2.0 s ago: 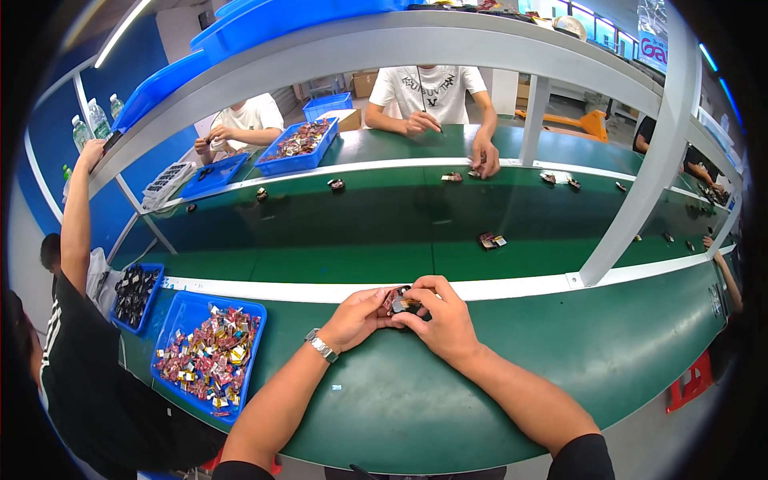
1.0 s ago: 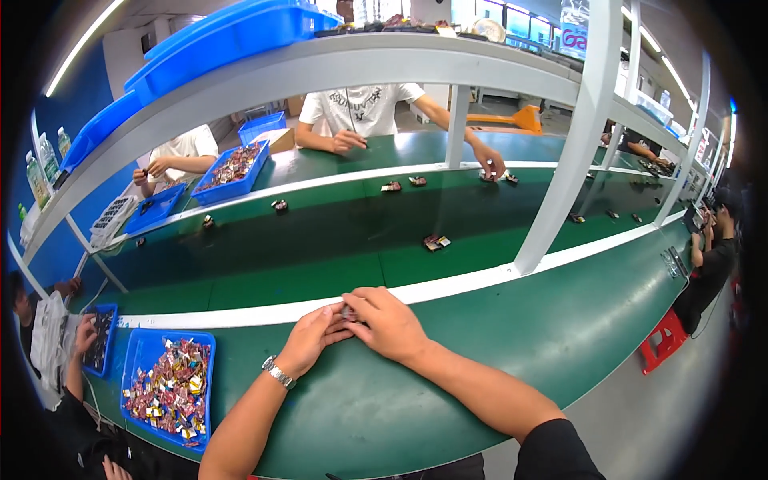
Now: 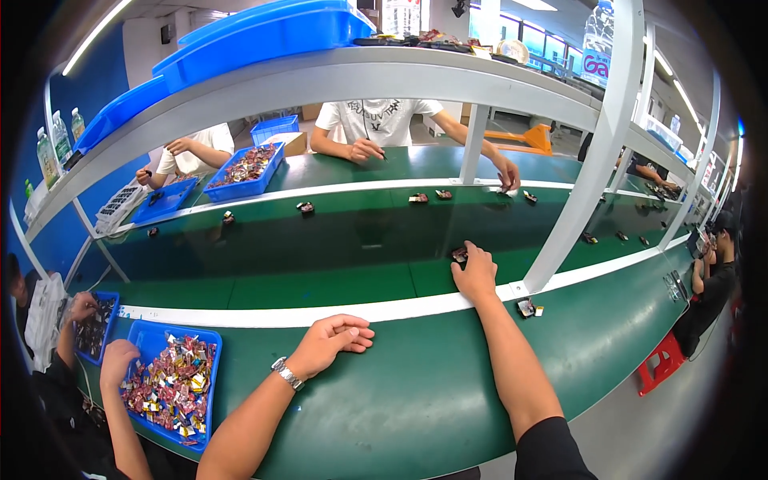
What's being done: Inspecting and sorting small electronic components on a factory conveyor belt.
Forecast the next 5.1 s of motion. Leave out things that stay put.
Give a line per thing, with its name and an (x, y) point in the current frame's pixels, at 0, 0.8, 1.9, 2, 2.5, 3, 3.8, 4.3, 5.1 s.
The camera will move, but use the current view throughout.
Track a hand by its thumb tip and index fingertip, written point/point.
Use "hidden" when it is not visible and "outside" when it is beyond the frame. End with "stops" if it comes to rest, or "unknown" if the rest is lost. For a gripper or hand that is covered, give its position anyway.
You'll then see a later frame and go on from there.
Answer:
small black casing with circuit board and battery: hidden hidden hidden hidden (396, 35) (389, 342) (389, 352) (388, 359) (382, 357)
left hand: (356, 329)/(366, 325) (346, 330)/(356, 325) (355, 328)/(364, 323) (355, 327)/(365, 322) (366, 328)/(377, 323) (377, 342)/(389, 324) (378, 357)/(383, 347) (380, 358)/(381, 353) (376, 357)/(379, 352)
right hand: (456, 266)/(468, 243) (524, 310)/(527, 289) (517, 173)/(520, 156) (460, 81)/(453, 64) (406, 46)/(409, 37) (395, 359)/(393, 348) (396, 363)/(394, 357) (390, 362)/(390, 357) (389, 362)/(389, 356)

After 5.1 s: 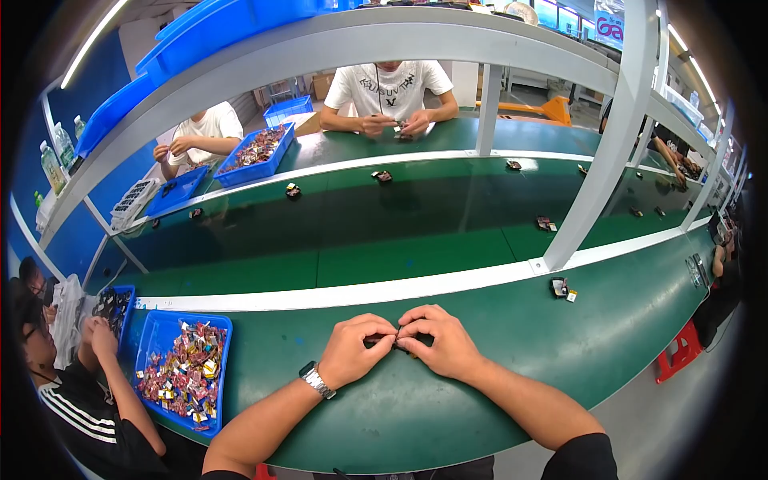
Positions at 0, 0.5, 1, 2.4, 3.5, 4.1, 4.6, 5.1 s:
small black casing with circuit board and battery: (560, 288) (560, 288) (560, 288) (560, 301) (469, 351) (475, 360) (489, 344) (485, 351)
left hand: (390, 338)/(393, 333) (390, 339)/(391, 335) (373, 323)/(374, 320) (513, 295)/(511, 291) (422, 347)/(426, 346) (290, 458)/(274, 431) (276, 455)/(264, 432) (273, 466)/(269, 456)
right hand: (403, 343)/(403, 337) (402, 344)/(402, 339) (402, 348)/(402, 338) (561, 312)/(560, 294) (468, 348)/(465, 343) (475, 355)/(473, 351) (487, 340)/(485, 338) (483, 344)/(482, 342)

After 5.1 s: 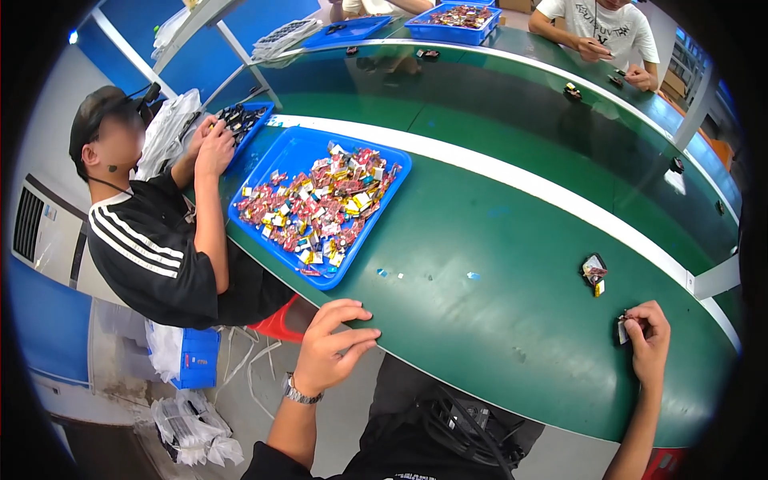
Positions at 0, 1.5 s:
small black casing with circuit board and battery: (626, 329) (569, 308)
left hand: (370, 345)/(376, 333) (556, 293)/(557, 287)
right hand: (630, 321)/(631, 318) (569, 314)/(574, 301)

